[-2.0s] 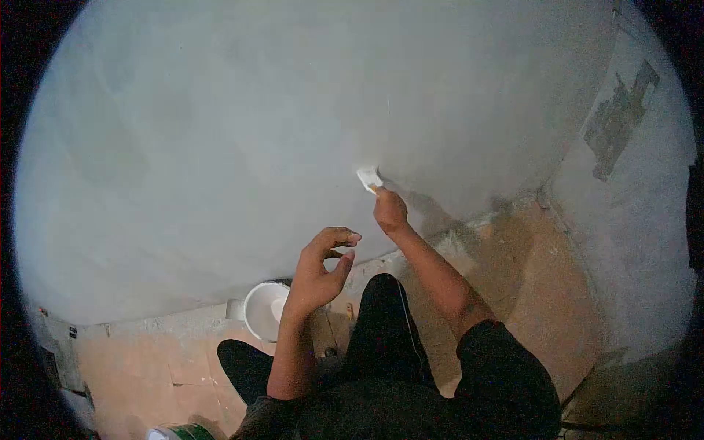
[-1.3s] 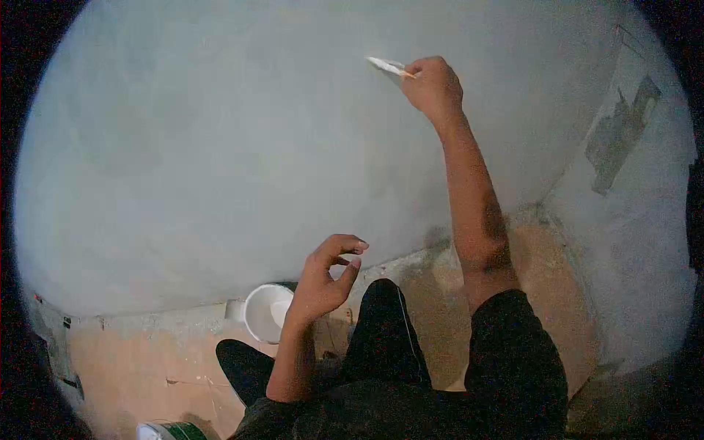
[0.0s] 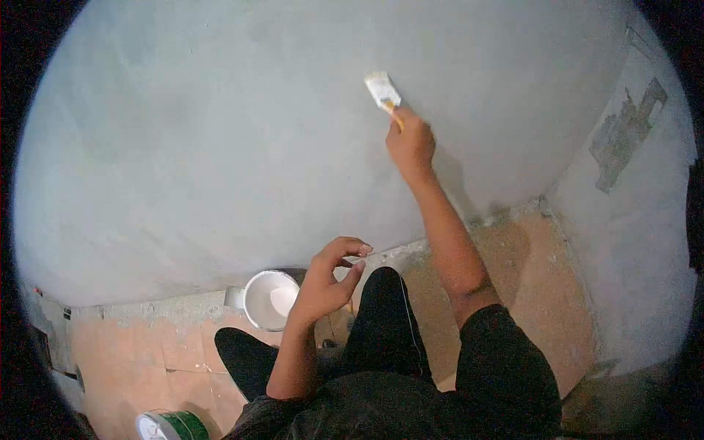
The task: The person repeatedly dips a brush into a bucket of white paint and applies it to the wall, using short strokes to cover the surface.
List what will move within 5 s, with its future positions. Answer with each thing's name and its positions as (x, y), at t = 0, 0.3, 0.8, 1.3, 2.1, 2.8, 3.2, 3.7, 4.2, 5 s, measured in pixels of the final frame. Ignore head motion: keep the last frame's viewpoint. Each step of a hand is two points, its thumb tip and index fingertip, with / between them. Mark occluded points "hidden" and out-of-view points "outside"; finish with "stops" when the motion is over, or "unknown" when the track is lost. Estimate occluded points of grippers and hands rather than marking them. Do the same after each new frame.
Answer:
white paintbrush with yellow handle: (388, 101) (380, 168) (390, 204) (411, 127) (407, 171) (404, 172) (413, 170) (415, 132) (414, 150) (413, 188)
left hand: (361, 262)/(368, 248) (359, 266)/(366, 251) (362, 264)/(369, 249) (369, 280)/(377, 267) (375, 289)/(382, 276) (391, 207)/(392, 194) (402, 197)/(404, 183) (400, 197)/(402, 184) (394, 200)/(396, 189) (402, 201)/(405, 188)
right hand: (395, 119)/(396, 111) (382, 185)/(385, 177) (394, 208)/(393, 205) (413, 150)/(414, 143) (410, 179)/(411, 176) (406, 182)/(405, 179) (419, 174)/(420, 178) (421, 138)/(415, 152) (419, 151)/(412, 166) (417, 189)/(413, 201)

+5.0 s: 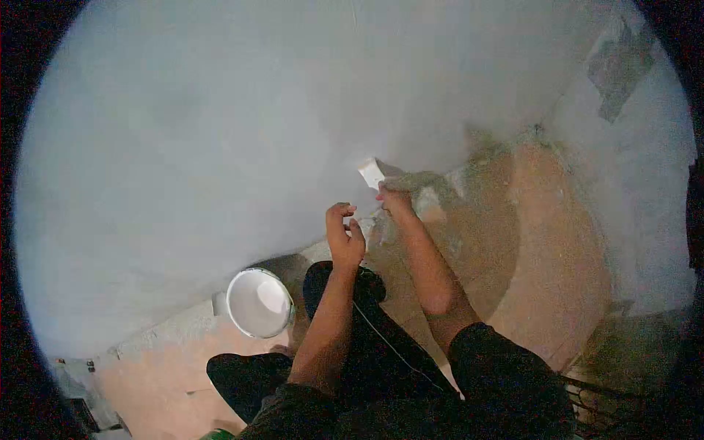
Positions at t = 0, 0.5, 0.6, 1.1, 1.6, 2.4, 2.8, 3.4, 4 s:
white paintbrush with yellow handle: (376, 180) (391, 120) (390, 123) (382, 170) (390, 134) (380, 174) (386, 161) (372, 132) (373, 149)
right hand: (380, 182)/(379, 195) (404, 118)/(395, 139) (399, 127)/(389, 148) (385, 173)/(379, 192) (399, 129)/(392, 152) (381, 175)/(378, 197) (389, 158)/(393, 179) (377, 137)/(371, 161) (377, 150)/(376, 168)

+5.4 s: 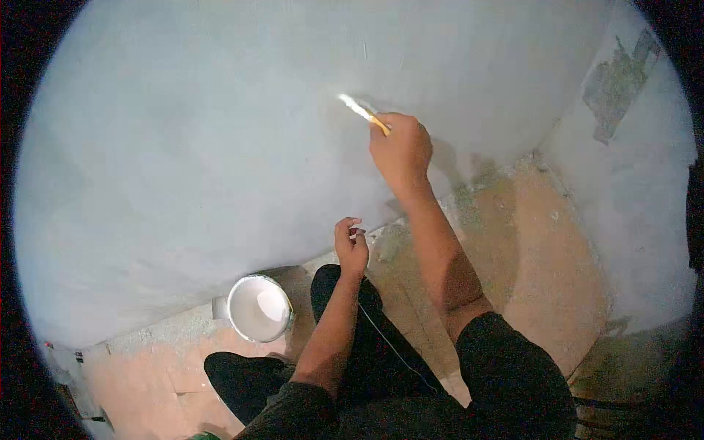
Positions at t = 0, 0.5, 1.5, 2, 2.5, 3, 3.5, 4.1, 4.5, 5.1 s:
white paintbrush with yellow handle: (364, 114) (363, 180) (380, 149) (387, 176) (394, 130) (390, 165) (396, 111) (400, 139) (394, 120) (380, 158)
right hand: (374, 129)/(378, 125) (370, 195)/(372, 188) (384, 166)/(386, 164) (396, 182)/(396, 180) (400, 147)/(403, 142) (399, 172)/(401, 172) (404, 129)/(406, 125) (410, 145)/(411, 143) (400, 137)/(403, 134) (386, 157)/(388, 169)

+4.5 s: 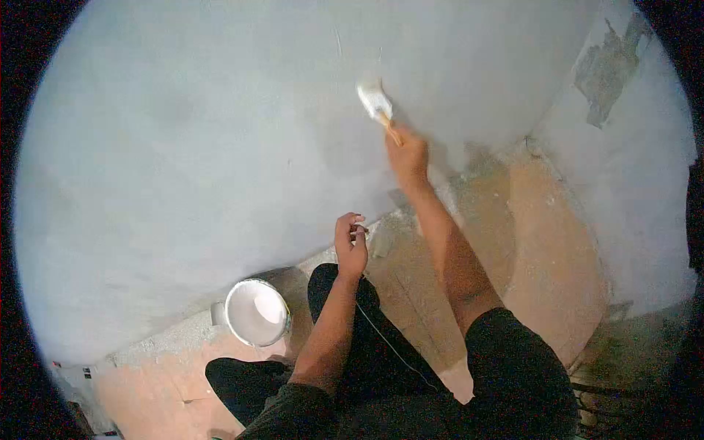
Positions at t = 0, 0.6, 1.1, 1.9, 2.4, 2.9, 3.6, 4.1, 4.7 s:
white paintbrush with yellow handle: (381, 113) (369, 154) (374, 139) (360, 96) (356, 187) (334, 81) (344, 166) (354, 211) (281, 245)
left hand: (360, 228)/(361, 218) (359, 230)/(360, 220) (360, 233)/(361, 219) (355, 227)/(353, 216) (350, 229)/(343, 213) (348, 230)/(341, 216) (334, 237)/(324, 223) (281, 282)/(282, 269) (269, 299)/(264, 306)
right hand: (389, 132)/(391, 128) (375, 153)/(378, 166) (380, 145)/(377, 160) (369, 104)/(361, 127) (359, 188)/(353, 210) (342, 74)/(335, 100) (348, 175)/(343, 199) (362, 220)/(351, 236) (288, 251)/(292, 257)

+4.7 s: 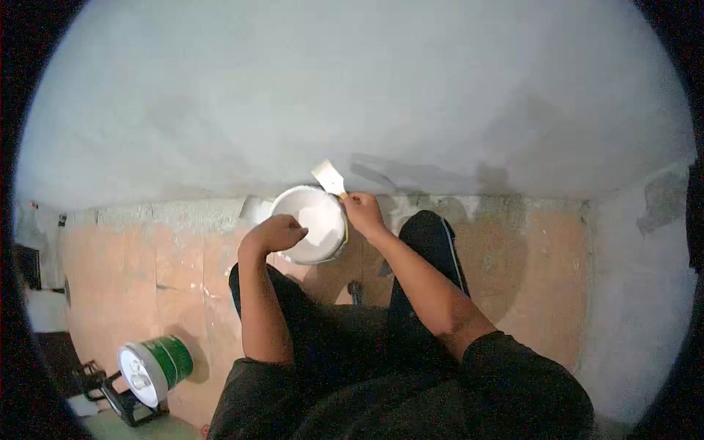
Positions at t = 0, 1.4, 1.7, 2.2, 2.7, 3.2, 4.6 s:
white paintbrush with yellow handle: (336, 186) (315, 225) (319, 227) (314, 218) (329, 237) (335, 236) (324, 235)
left hand: (305, 230)/(295, 233) (291, 218)/(288, 216) (290, 217)/(288, 215) (288, 215)/(285, 213) (290, 219)/(286, 217) (296, 223)/(292, 217) (291, 222)/(286, 220)
right hand: (340, 195)/(339, 201) (317, 229)/(320, 228) (320, 233)/(321, 230) (319, 219)/(324, 223) (337, 246)/(337, 252) (344, 246)/(347, 248) (331, 238)/(335, 241)

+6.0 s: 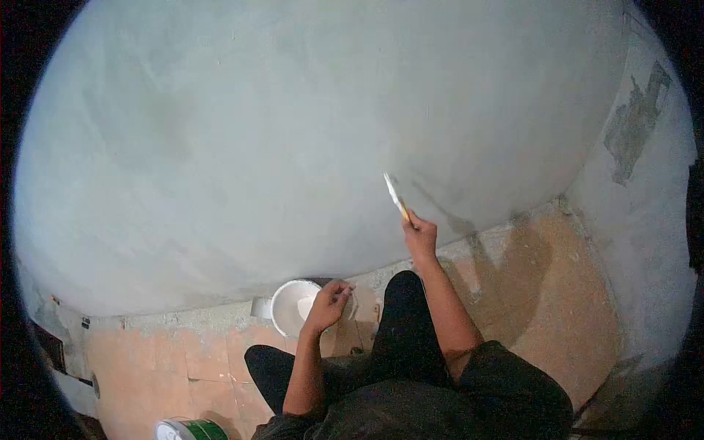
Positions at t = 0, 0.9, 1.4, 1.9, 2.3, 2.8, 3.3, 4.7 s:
white paintbrush with yellow handle: (398, 201) (411, 161) (422, 58) (413, 172) (416, 134) (405, 68) (408, 190) (412, 117)
left hand: (352, 291)/(352, 289) (409, 221)/(413, 215) (409, 240)/(413, 234) (424, 238)/(430, 230) (430, 221)/(436, 212) (420, 201)/(427, 189) (410, 220)/(416, 207) (431, 205)/(422, 167)
right hand: (407, 221)/(408, 211) (410, 164)/(409, 174) (426, 58)/(427, 74) (413, 172)/(411, 191) (413, 132)/(416, 144) (412, 74)/(409, 96) (406, 185)/(409, 200) (413, 115)/(415, 127)

